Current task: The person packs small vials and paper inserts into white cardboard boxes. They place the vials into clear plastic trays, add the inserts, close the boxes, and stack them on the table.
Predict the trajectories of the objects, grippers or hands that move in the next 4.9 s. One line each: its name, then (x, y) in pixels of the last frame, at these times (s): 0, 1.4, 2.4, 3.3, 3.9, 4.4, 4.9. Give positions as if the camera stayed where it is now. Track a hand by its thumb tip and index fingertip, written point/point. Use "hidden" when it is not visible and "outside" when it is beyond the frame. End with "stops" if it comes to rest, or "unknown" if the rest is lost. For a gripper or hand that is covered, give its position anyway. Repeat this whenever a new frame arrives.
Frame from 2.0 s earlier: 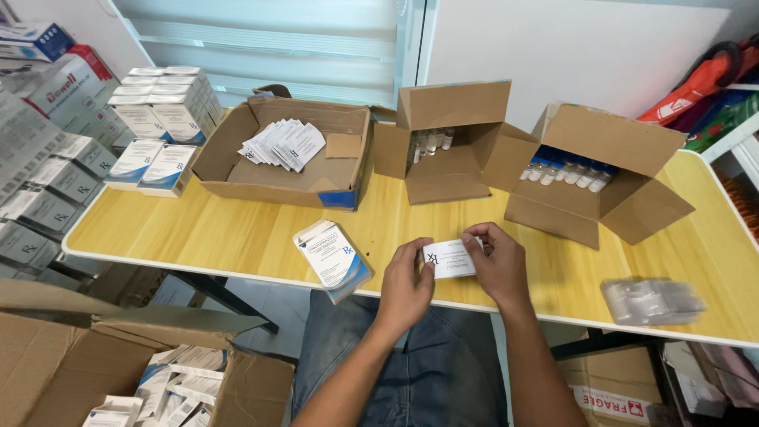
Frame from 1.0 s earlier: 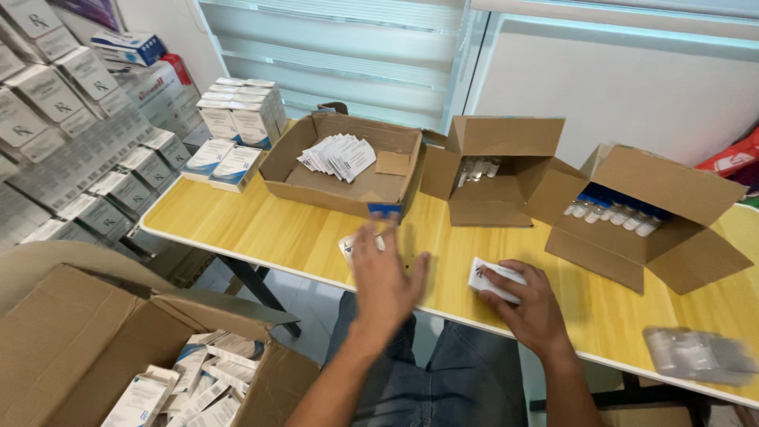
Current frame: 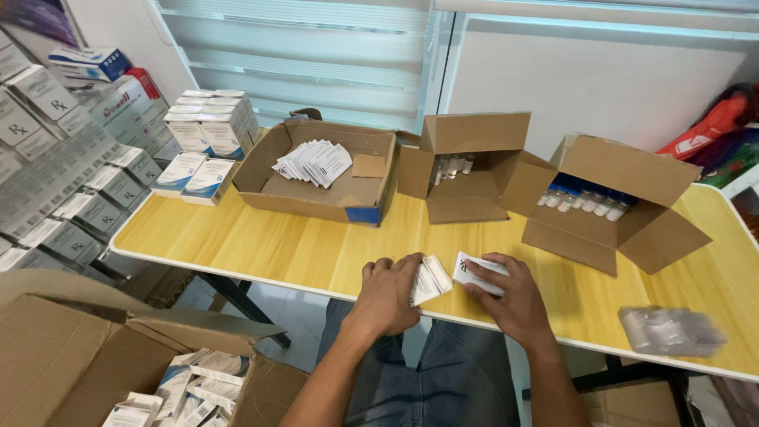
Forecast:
folded white Rx paper insert with vial tray: (479, 274) (472, 285) (458, 295) (454, 284) hidden hidden hidden
white and blue medicine box: (426, 281) (421, 286) (416, 286) (420, 286) (427, 287) (462, 276) (463, 298)
left hand: (413, 313)/(416, 254) (439, 318)/(441, 264) (440, 322)/(449, 274) (454, 308)/(449, 263) (457, 310)/(449, 263) (481, 294)/(447, 251) (478, 310)/(437, 295)
right hand: (468, 289)/(469, 266) (466, 301)/(462, 277) (448, 311)/(454, 287) (468, 293)/(469, 279) (462, 305)/(461, 280) (480, 291)/(492, 267) (474, 303)/(487, 289)

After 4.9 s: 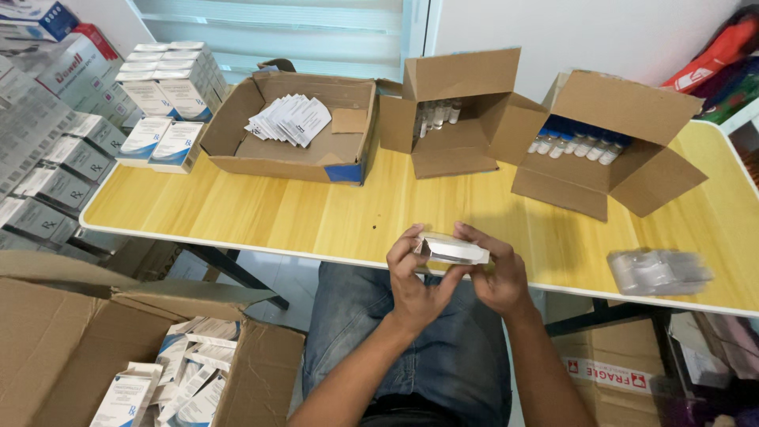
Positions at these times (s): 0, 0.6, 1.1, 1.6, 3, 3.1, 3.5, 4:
white and blue medicine box: (452, 255) (459, 254) (446, 237) (438, 247) (438, 248) (438, 247) (441, 241) (370, 223)
left hand: (468, 265)/(425, 253) (454, 266)/(437, 256) (439, 243)/(429, 228) (431, 235)/(426, 217) (426, 241)/(427, 233) (424, 244)/(427, 234) (429, 265)/(408, 224) (381, 261)/(326, 220)
right hand: (464, 258)/(477, 243) (487, 256)/(480, 238) (468, 237)/(469, 217) (466, 233)/(460, 220) (463, 242)/(460, 234) (461, 245)/(459, 234) (445, 267)/(476, 226) (378, 256)/(395, 218)

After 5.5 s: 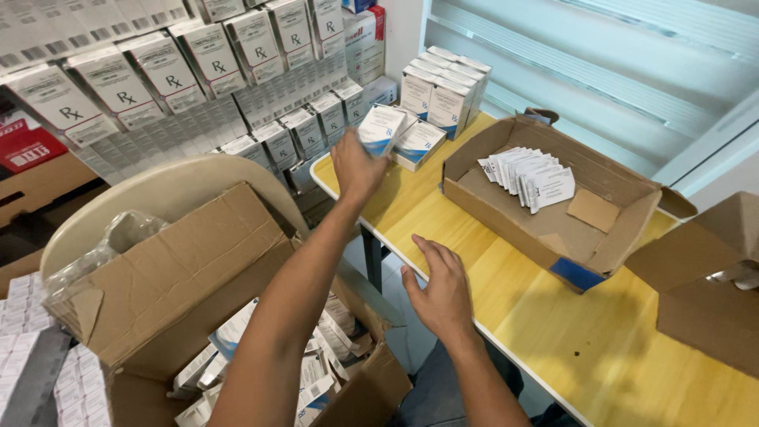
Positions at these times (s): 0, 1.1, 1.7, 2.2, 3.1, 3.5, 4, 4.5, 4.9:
white and blue medicine box: (381, 128) (388, 116) stops
white and blue medicine box: hidden hidden hidden hidden (324, 330) (311, 342) (411, 318) (621, 359) outside
left hand: (389, 158)/(359, 130) (397, 138)/(362, 118) (394, 140)/(364, 114) (397, 139)/(347, 110) (328, 343)/(330, 322) (307, 354)/(305, 325) (387, 348)/(373, 318) outside/(587, 340) outside/(621, 388)
right hand: (406, 268)/(416, 235) (416, 263)/(425, 231) (418, 265)/(426, 231) (417, 264)/(424, 231) (323, 379)/(332, 364) (317, 360)/(312, 314) (416, 346)/(437, 298) (632, 415)/(669, 348) outside

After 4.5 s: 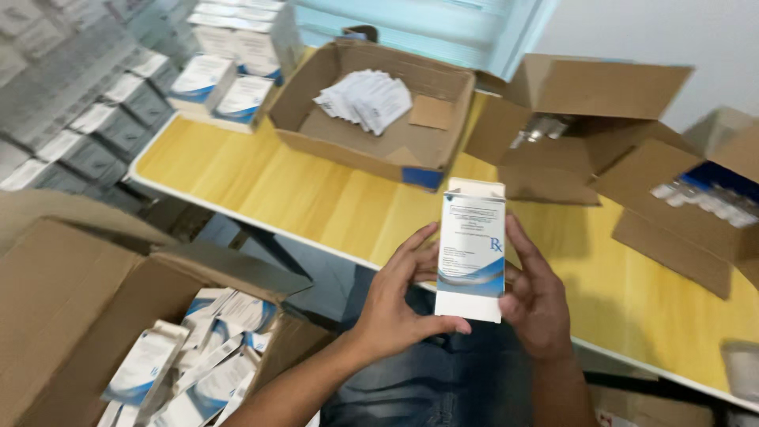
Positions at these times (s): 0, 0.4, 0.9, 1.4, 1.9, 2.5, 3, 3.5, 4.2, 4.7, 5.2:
white and blue medicine box: (472, 249) (524, 298) (522, 271) (519, 266) (509, 267) (511, 270) (513, 271) (516, 272) (499, 261) (490, 267) (496, 271)
left hand: (466, 329)/(443, 244) (498, 342)/(476, 275) (497, 273)/(504, 253) (491, 267)/(501, 256) (496, 274)/(492, 249) (493, 266)/(504, 253) (497, 273)/(509, 259) (499, 281)/(512, 264) (497, 276)/(495, 232) (492, 275)/(502, 225) (474, 260)/(481, 220)
right hand: (489, 295)/(507, 221) (528, 306)/(561, 283) (535, 292)/(568, 284) (552, 270)/(576, 255) (543, 272)/(546, 253) (545, 275)/(539, 262) (544, 281)/(540, 268) (542, 281)/(539, 268) (509, 284)/(538, 238) (510, 277)/(525, 254) (507, 285)/(523, 266)

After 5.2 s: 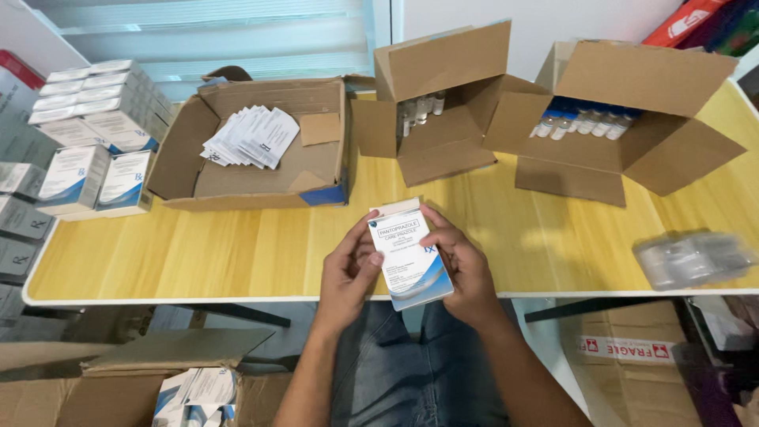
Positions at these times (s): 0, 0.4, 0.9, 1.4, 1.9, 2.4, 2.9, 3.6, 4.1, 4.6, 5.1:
white and blue medicine box: (410, 255) (392, 242) (379, 230) (377, 237) (367, 236) (337, 255) stops
stack of clear plastic trays: (694, 259) (694, 259) (694, 259) (694, 259) (694, 259) (694, 259) (694, 259) (676, 266) (671, 267) (669, 270) (682, 280)
left hand: (380, 256)/(375, 215) (366, 251)/(354, 213) (358, 238)/(336, 202) (386, 254)/(340, 204) (373, 252)/(334, 206) (343, 267)/(293, 230) (420, 262)/(408, 209) (654, 297)/(656, 231) (671, 298)/(665, 240) (675, 301)/(680, 237) (667, 309)/(694, 259)
right hand: (418, 267)/(423, 245) (433, 246)/(428, 215) (413, 256)/(408, 227) (408, 257)/(407, 240) (399, 262)/(399, 238) (405, 268)/(404, 234) (468, 253)/(469, 235) (660, 289)/(710, 249) (681, 287)/(732, 259) (688, 286)/(737, 264) (685, 291)/(733, 272)

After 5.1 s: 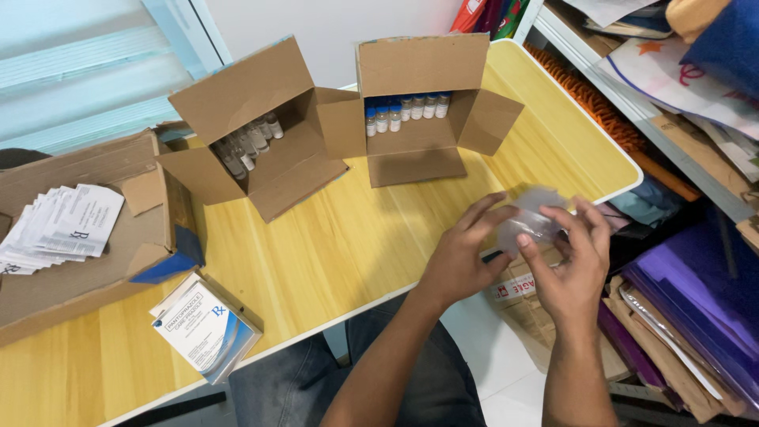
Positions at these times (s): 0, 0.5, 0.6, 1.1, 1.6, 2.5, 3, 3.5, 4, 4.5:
stack of clear plastic trays: (529, 222) (529, 221) (529, 221) (524, 219) (524, 222) (518, 220) (518, 210) (509, 205) (505, 208) (504, 208)
left hand: (512, 258)/(514, 210) (504, 255)/(517, 218) (505, 256)/(518, 219) (506, 260)/(514, 215) (521, 262)/(516, 224) (515, 258)/(513, 221) (512, 247)/(508, 213) (505, 243)/(509, 203) stops
right hand: (520, 238)/(546, 210) (523, 240)/(545, 217) (525, 240)/(545, 218) (525, 241)/(537, 215) (518, 251)/(535, 221) (523, 241)/(527, 218) (526, 238)/(533, 221) (510, 233)/(544, 205) (512, 232)/(522, 205) (514, 232)/(525, 213)

